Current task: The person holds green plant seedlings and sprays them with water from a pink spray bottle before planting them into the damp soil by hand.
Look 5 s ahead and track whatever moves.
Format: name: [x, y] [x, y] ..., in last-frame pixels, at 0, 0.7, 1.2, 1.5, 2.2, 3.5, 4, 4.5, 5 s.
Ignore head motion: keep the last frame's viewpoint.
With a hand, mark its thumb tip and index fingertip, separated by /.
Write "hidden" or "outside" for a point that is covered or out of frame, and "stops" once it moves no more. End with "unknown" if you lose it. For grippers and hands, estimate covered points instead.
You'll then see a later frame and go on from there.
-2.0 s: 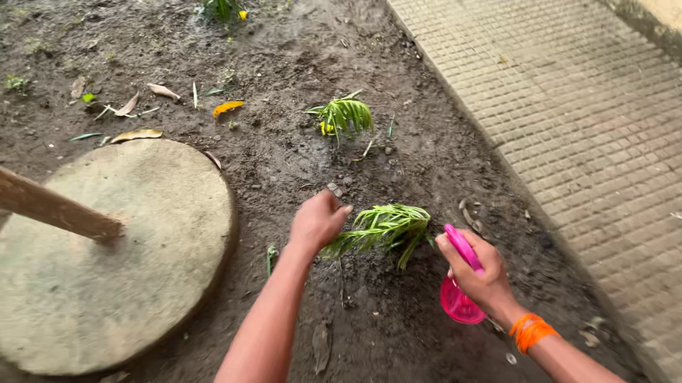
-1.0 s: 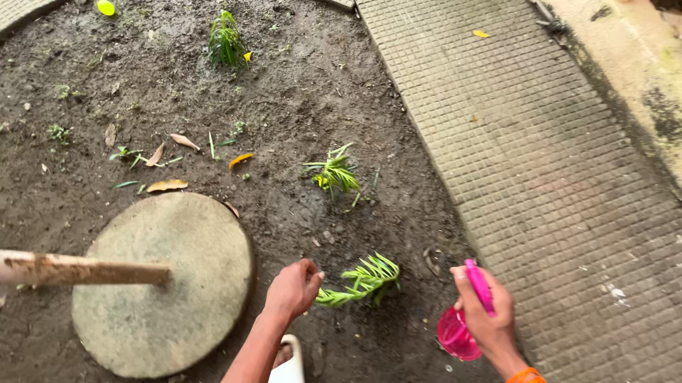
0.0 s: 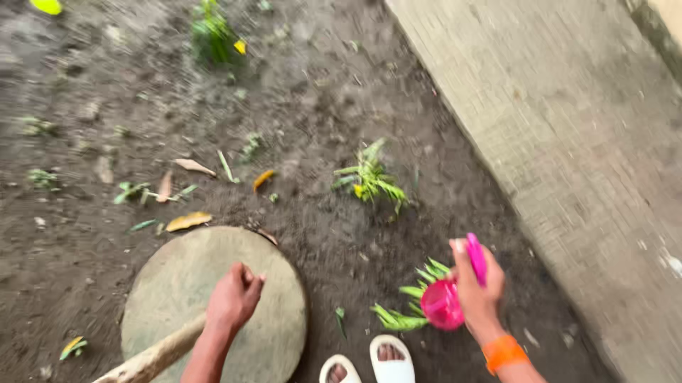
pink spray bottle: [448, 296] [385, 243] [367, 236] [400, 257] [372, 228] [359, 204] [357, 186] [353, 181] [355, 187]
green seedling with yellow flower: [371, 181] [371, 181] [371, 181] [328, 180] [322, 185] [297, 157] [291, 149] stops
left hand: [261, 285]/[243, 289] [312, 221]/[304, 220] [311, 164]/[284, 177] [334, 196]/[322, 179] [325, 192]/[320, 197] [316, 130]/[321, 131] [305, 132]/[312, 117] [313, 120]/[316, 122] [317, 120]/[315, 128]
right hand: [460, 248]/[456, 245] [387, 195]/[396, 187] [378, 179]/[378, 184] [402, 195]/[405, 202] [353, 169]/[359, 176] [328, 141]/[333, 148] [315, 128]/[323, 141] [310, 119]/[318, 119] [319, 128]/[322, 126]

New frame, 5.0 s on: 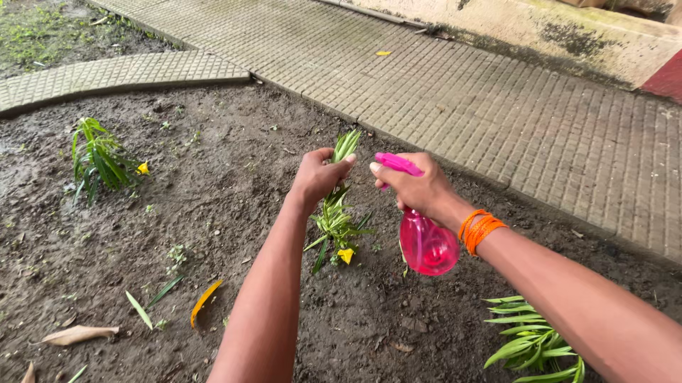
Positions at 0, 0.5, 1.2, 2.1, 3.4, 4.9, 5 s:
pink spray bottle: [426, 232] [424, 227] [423, 234] [434, 250] [429, 249] [425, 272] [422, 267]
left hand: [355, 158]/[349, 165] [357, 169]/[350, 166] [345, 149]/[352, 157] [353, 165]/[346, 152] [336, 174]/[344, 178] stops
right hand: [375, 171]/[374, 167] [376, 158]/[381, 174] [367, 174]/[364, 169] [369, 195]/[376, 206] [367, 195]/[377, 208] [360, 219]/[372, 232] [363, 212]/[369, 223]

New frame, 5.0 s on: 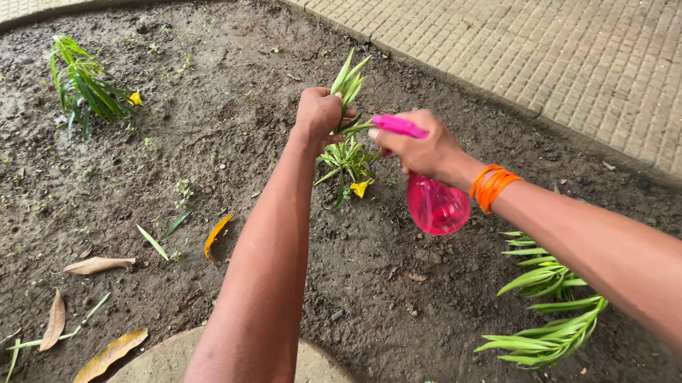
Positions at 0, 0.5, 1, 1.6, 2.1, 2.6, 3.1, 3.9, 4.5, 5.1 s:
pink spray bottle: [436, 194] [442, 186] [456, 194] [454, 201] [469, 221] [464, 224] [459, 220] [453, 218] [451, 221] [450, 227]
green seedling with yellow flower: [346, 134] [348, 134] [349, 138] [362, 173] [366, 171] [377, 158] [357, 141] [366, 151] [366, 150] [366, 145]
left hand: [340, 97]/[349, 99] [354, 104]/[352, 103] [361, 123]/[356, 102] [347, 153]/[358, 132] [346, 182]/[361, 158] [370, 166]/[368, 160] [359, 134]/[354, 142] [360, 151]/[363, 154] [361, 147]/[361, 153] [363, 139]/[360, 147]
right hand: [372, 135]/[379, 149] [387, 125]/[385, 119] [390, 138]/[398, 152] [387, 147]/[394, 157] [400, 172]/[407, 182] [394, 176]/[403, 186] [391, 170]/[400, 179] [388, 166]/[392, 170] [389, 168]/[397, 177] [385, 179]/[394, 188]

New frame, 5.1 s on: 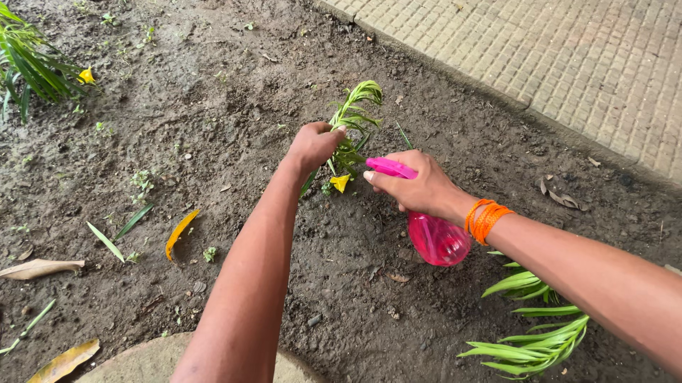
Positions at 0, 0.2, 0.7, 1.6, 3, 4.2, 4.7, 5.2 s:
pink spray bottle: [436, 230] [437, 232] [438, 234] [436, 225] [436, 227] [443, 204] [432, 204] [438, 202]
left hand: [344, 131]/[340, 138] [342, 126]/[331, 127] [337, 119]/[332, 128] [350, 142]/[327, 134] [332, 159]/[331, 140] [332, 143]/[335, 138] [335, 137]/[334, 139] [318, 142]/[303, 117]
right hand: [368, 177]/[378, 187] [368, 177]/[382, 189] [369, 180]/[381, 191] [372, 174]/[382, 183] [365, 187]/[382, 199] [370, 161]/[387, 173] [361, 159]/[375, 169] [369, 153]/[384, 164]

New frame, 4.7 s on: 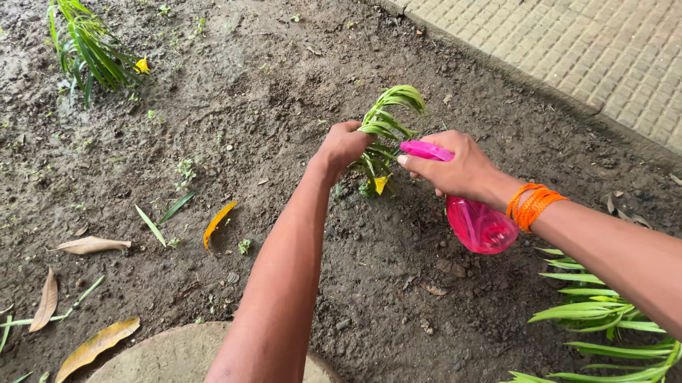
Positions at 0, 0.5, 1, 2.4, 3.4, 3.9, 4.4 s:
pink spray bottle: [477, 216] [484, 214] [481, 208] [478, 204] [487, 200] [483, 191] [491, 186]
left hand: [375, 136]/[373, 138] [358, 140]/[343, 113] [367, 132]/[367, 131] [374, 111]/[374, 98] [379, 91]/[375, 88] [378, 105]/[376, 81] [383, 106]/[376, 85]
right hand: [402, 162]/[416, 173] [412, 155]/[426, 168] [409, 142]/[417, 153] [407, 136]/[420, 154] [413, 134]/[426, 149] [407, 125]/[421, 141] [426, 109]/[432, 125]

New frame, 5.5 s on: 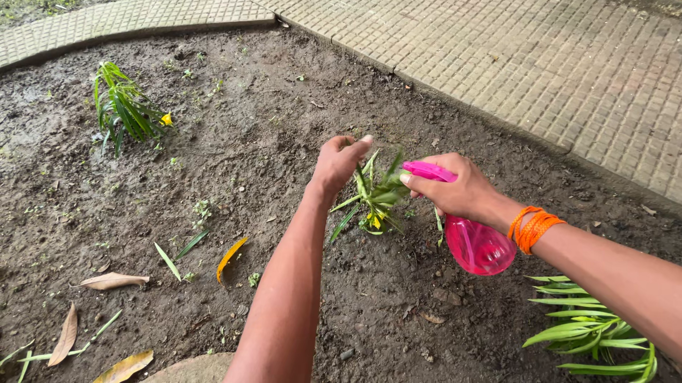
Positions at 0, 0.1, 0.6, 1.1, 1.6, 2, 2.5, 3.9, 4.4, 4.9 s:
pink spray bottle: [476, 236] [476, 239] [475, 238] [481, 241] [474, 248] [468, 247] [468, 241] [473, 245] [483, 247] [476, 255]
green seedling with yellow flower: [376, 193] [384, 202] [384, 202] [388, 215] [380, 207] [381, 206] [380, 206] [377, 209] [382, 214] [372, 214]
left hand: [368, 142]/[352, 141] [355, 145]/[348, 151] [374, 169]/[357, 176] [382, 208]/[366, 191] [378, 202]/[378, 185] [384, 191]/[377, 183] [381, 185]/[379, 179] [377, 180]/[363, 174] [386, 202]/[372, 219] [368, 201]/[365, 205]
right hand: [405, 179]/[411, 187] [406, 183]/[417, 194] [407, 182]/[414, 191] [414, 186]/[421, 197] [402, 202]/[412, 207] [399, 205]/[410, 211] [400, 193]/[416, 205] [406, 197]/[419, 204] [416, 198]/[425, 204] [402, 216]/[416, 225]

